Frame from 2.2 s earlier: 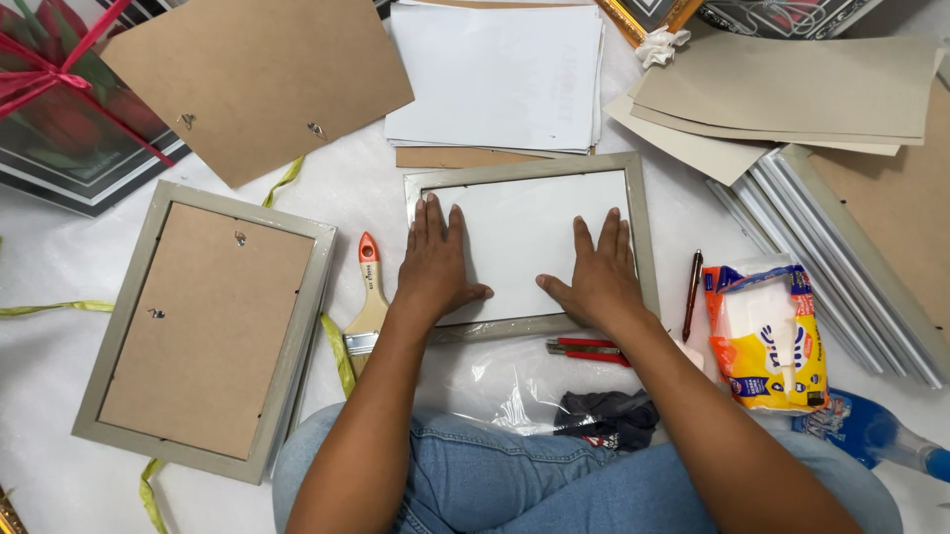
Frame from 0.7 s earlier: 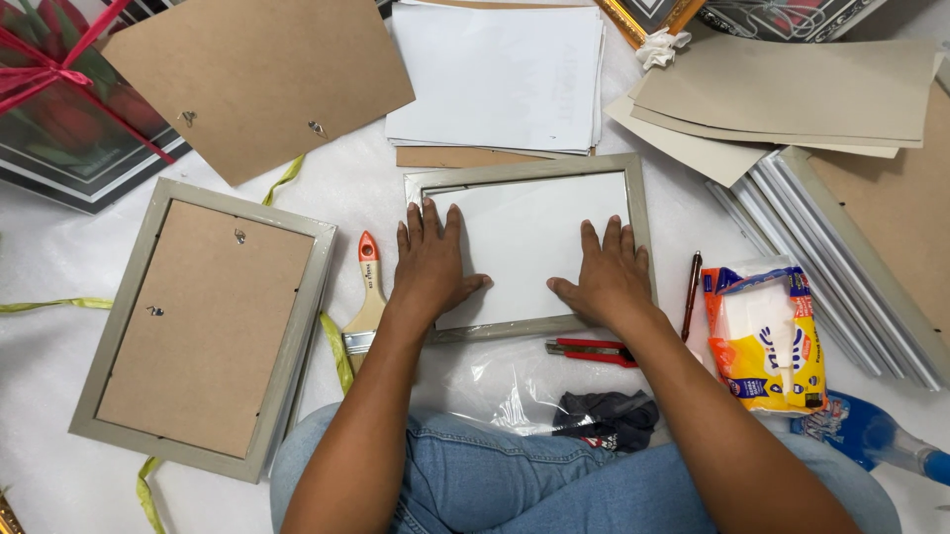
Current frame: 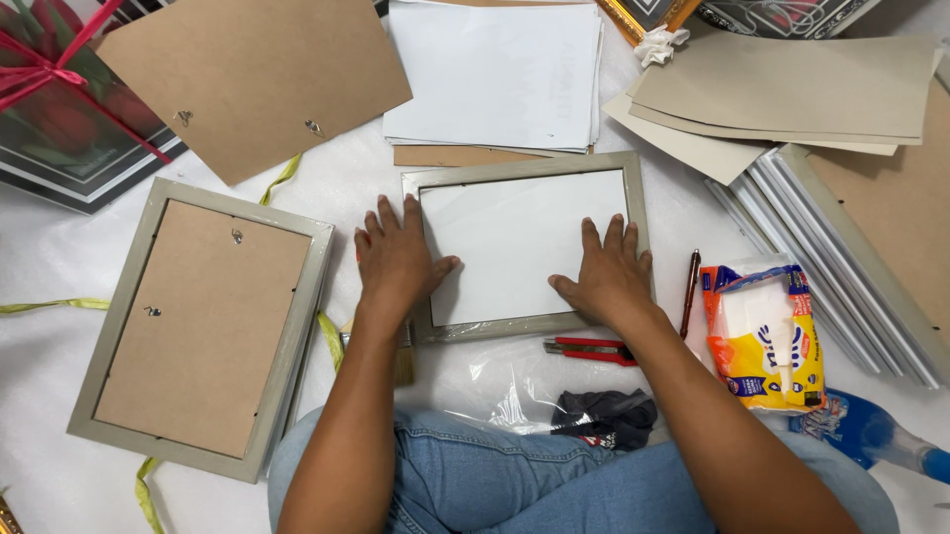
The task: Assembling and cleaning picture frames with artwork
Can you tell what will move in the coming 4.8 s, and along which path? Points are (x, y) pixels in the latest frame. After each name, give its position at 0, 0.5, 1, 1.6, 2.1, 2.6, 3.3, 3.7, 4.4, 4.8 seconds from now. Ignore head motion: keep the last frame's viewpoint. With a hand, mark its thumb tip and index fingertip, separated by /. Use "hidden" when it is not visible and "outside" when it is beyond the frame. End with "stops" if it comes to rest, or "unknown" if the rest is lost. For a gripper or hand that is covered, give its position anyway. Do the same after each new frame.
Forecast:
brown backing board with metal hangers: (257, 76) (257, 76) (257, 76) (257, 76) (257, 76) (249, 61) (456, 116) (562, 139) (536, 247) (530, 256)
left hand: (455, 266)/(408, 201) (396, 262)/(357, 237) (386, 255)/(348, 239) (379, 264)/(351, 246) (363, 157)/(355, 171) (296, 105)/(325, 132) (451, 212)/(447, 204) (391, 192)/(414, 171) (445, 284)/(432, 297) (441, 285)/(421, 275)
right hand: (556, 280)/(590, 224) (554, 276)/(588, 223) (556, 276)/(588, 223) (555, 278)/(586, 225) (554, 279)/(588, 224) (550, 277)/(584, 223) (607, 184)/(583, 170) (664, 187)/(658, 165) (612, 254)/(648, 235) (602, 262)/(638, 241)

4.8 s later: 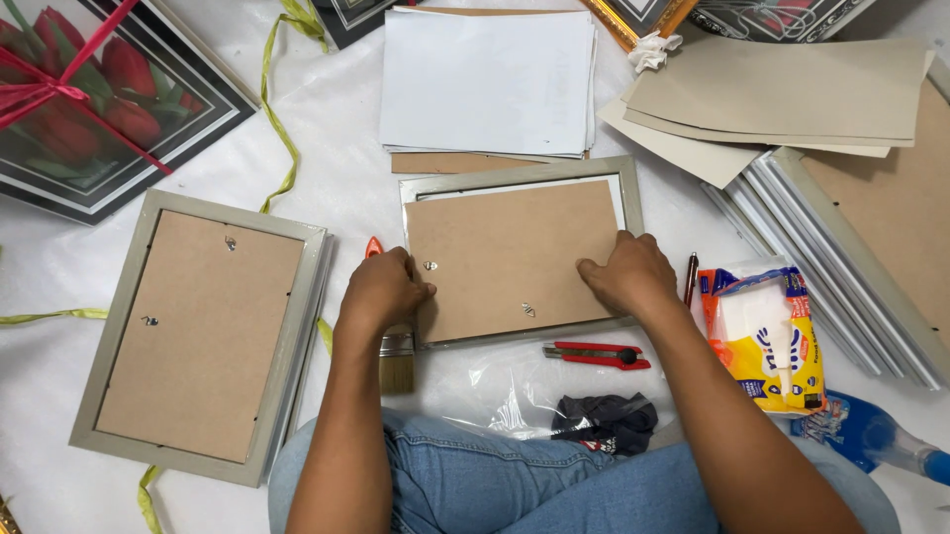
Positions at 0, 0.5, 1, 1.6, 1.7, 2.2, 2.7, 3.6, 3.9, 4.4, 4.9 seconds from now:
left hand: (430, 292)/(411, 282) (432, 275)/(419, 271) (434, 265)/(421, 264) (423, 265)/(418, 249) (420, 266)/(411, 252) (419, 255)/(421, 250) (421, 257)/(416, 242) (425, 217)/(409, 222) (435, 251)/(422, 244) (429, 261)/(420, 251) (422, 266)/(417, 259)
right hand: (589, 265)/(625, 244) (587, 259)/(627, 231) (583, 269)/(616, 249) (515, 327)/(523, 253) (493, 341)/(491, 270) (448, 343)/(465, 275) (436, 321)/(467, 249) (437, 319)/(465, 244) (435, 318)/(466, 243) (437, 318)/(462, 240) (443, 317)/(465, 245)

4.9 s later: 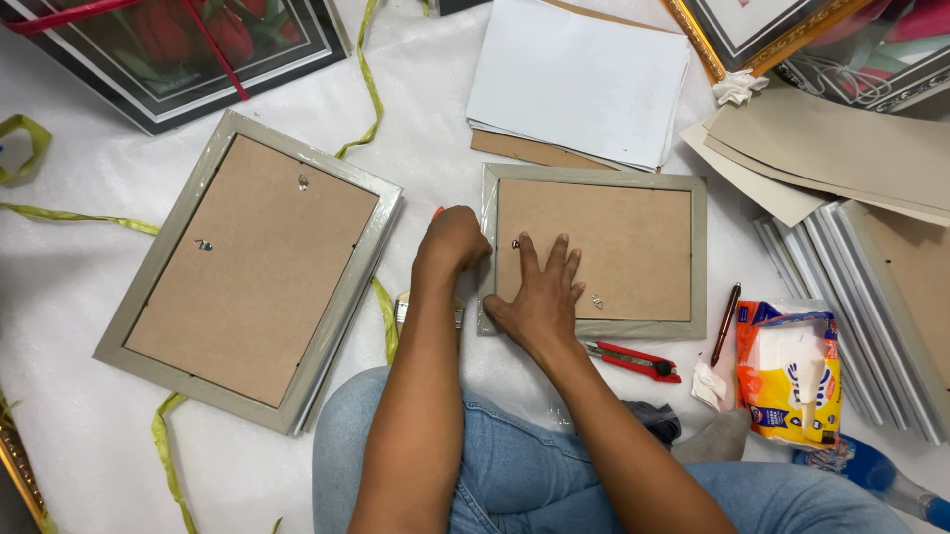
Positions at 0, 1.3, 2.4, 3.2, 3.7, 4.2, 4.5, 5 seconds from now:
left hand: (476, 250)/(467, 243) (495, 258)/(467, 233) (476, 213)/(467, 206) (488, 209)/(486, 184) (493, 214)/(489, 184) (491, 217)/(486, 184) (489, 221)/(484, 180) (492, 249)/(458, 237)
right hand: (492, 303)/(524, 238) (503, 310)/(512, 248) (535, 218)/(545, 184) (547, 180)/(542, 163) (532, 180)/(526, 170) (528, 173)/(531, 169) (537, 235)/(541, 215) (657, 276)/(696, 254)

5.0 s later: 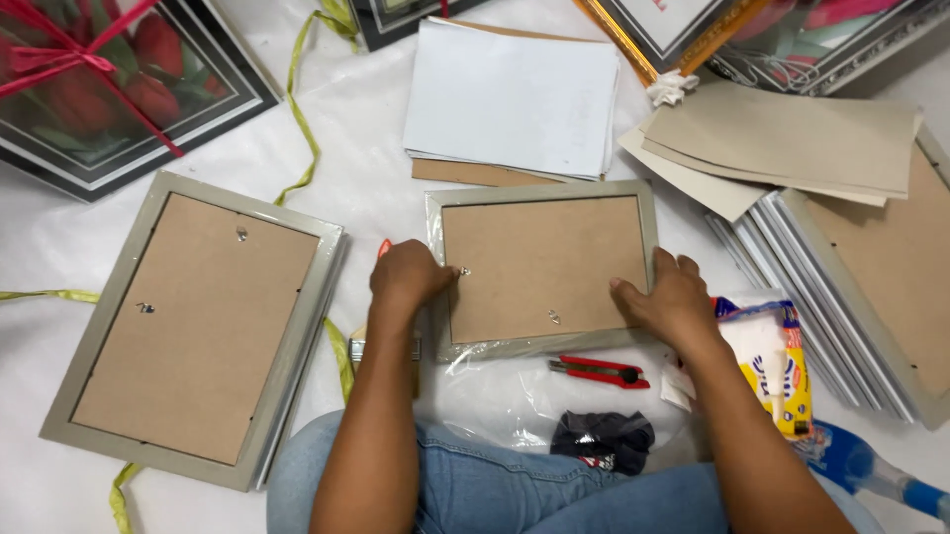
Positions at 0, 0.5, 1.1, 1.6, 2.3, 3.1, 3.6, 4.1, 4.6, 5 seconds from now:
paintbrush with orange-tipped handle: (361, 341) (361, 341) (361, 341) (361, 341) (361, 341) (361, 341) (393, 318) (610, 343) (763, 261) (729, 301)
red utility knife: (600, 372) (600, 372) (600, 372) (600, 372) (586, 367) (572, 362) (590, 368) stops
left hand: (453, 277)/(421, 268) (449, 268)/(418, 263) (515, 293)/(455, 250) (509, 279)/(456, 246) (526, 308)/(485, 259) (478, 348)/(466, 326) (392, 303)/(373, 294) (586, 327)/(599, 298) (548, 379)/(532, 315) (468, 277)/(446, 254)
right hand: (617, 284)/(655, 256) (616, 279)/(642, 264) (597, 279)/(629, 258) (605, 272)/(619, 261) (550, 354)/(566, 285) (576, 405)/(574, 353) (628, 345)/(628, 302) (586, 348)/(567, 322) (807, 222)/(770, 215) (709, 241)/(717, 258)

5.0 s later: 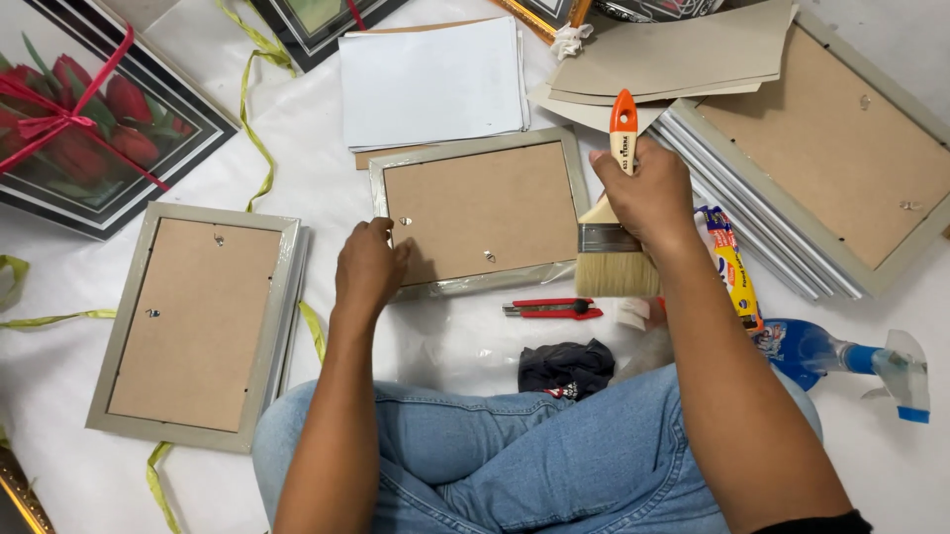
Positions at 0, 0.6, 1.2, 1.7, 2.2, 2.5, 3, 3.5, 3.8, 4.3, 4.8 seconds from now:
brown backing board with metal hangers: (482, 212) (481, 215) (480, 215) (476, 216) (471, 214) (469, 210) (280, 184) stops
paintbrush with orange-tipped handle: (619, 208) (601, 223) (588, 250) (585, 252) (587, 249) (585, 245) (673, 223) (634, 237) stops
red utility knife: (554, 309) (554, 309) (554, 309) (554, 309) (554, 309) (554, 309) (554, 309) (574, 303) (564, 306) (570, 310) (506, 359)
clear plastic sheet: (468, 347) (468, 347) (468, 347) (468, 347) (468, 347) (468, 347) (468, 347) (468, 347) (480, 347) (490, 338) (478, 275)
left hand: (409, 245)/(389, 229) (401, 227)/(395, 231) (397, 225)/(395, 230) (397, 223)/(395, 228) (395, 215)/(393, 218) (384, 209)/(384, 211) (237, 238)/(233, 244) (322, 216)/(279, 206) (499, 363)/(489, 338) (497, 343)/(487, 335) (446, 244)/(441, 239)
right hand: (596, 159)/(611, 175) (576, 186)/(595, 200) (562, 232)/(582, 234) (558, 232)/(571, 236) (558, 229)/(573, 235) (557, 228)/(571, 229) (628, 216)/(639, 195) (512, 306)/(515, 304) (532, 296)/(534, 297) (534, 296)/(540, 294) (522, 380)/(519, 364)

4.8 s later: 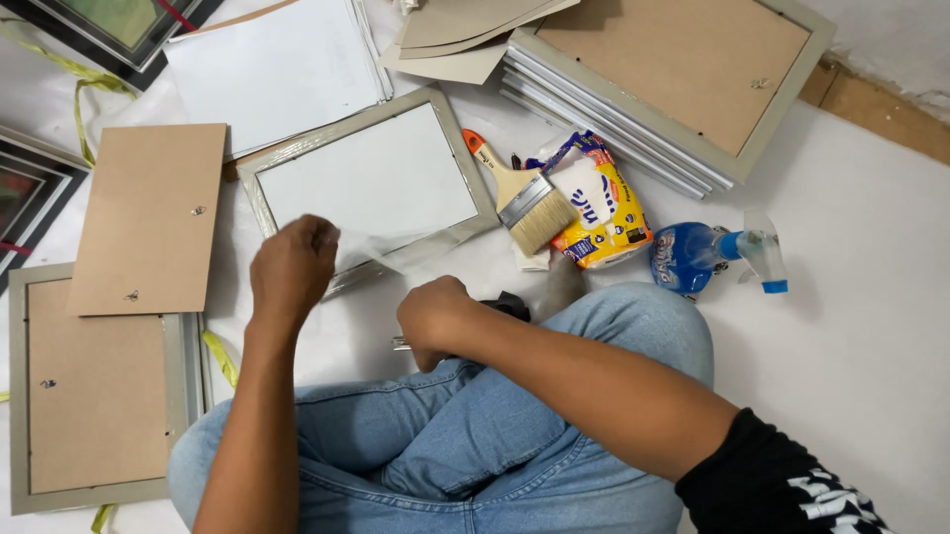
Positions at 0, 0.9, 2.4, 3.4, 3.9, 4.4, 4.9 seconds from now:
brown backing board with metal hangers: (150, 220) (150, 220) (150, 220) (150, 220) (164, 210) (253, 141) (365, 245)
gray picture frame: (368, 190) (368, 190) (368, 229) (366, 238) stops
red utility knife: (423, 340) (451, 324) stops
clear plastic sheet: (378, 263) (380, 207) (369, 233) stops
left hand: (331, 240)/(329, 236) (365, 251)/(346, 228) (319, 269)/(263, 263) (186, 248)/(138, 297) (144, 271)/(171, 288) (165, 242)/(174, 242) (251, 277)/(260, 298)
right hand: (435, 358)/(434, 342) (421, 230)/(422, 183) (437, 222)/(469, 158) (441, 230)/(467, 176) (442, 227)/(468, 172) (404, 79)/(430, 109) (439, 206)/(457, 189)

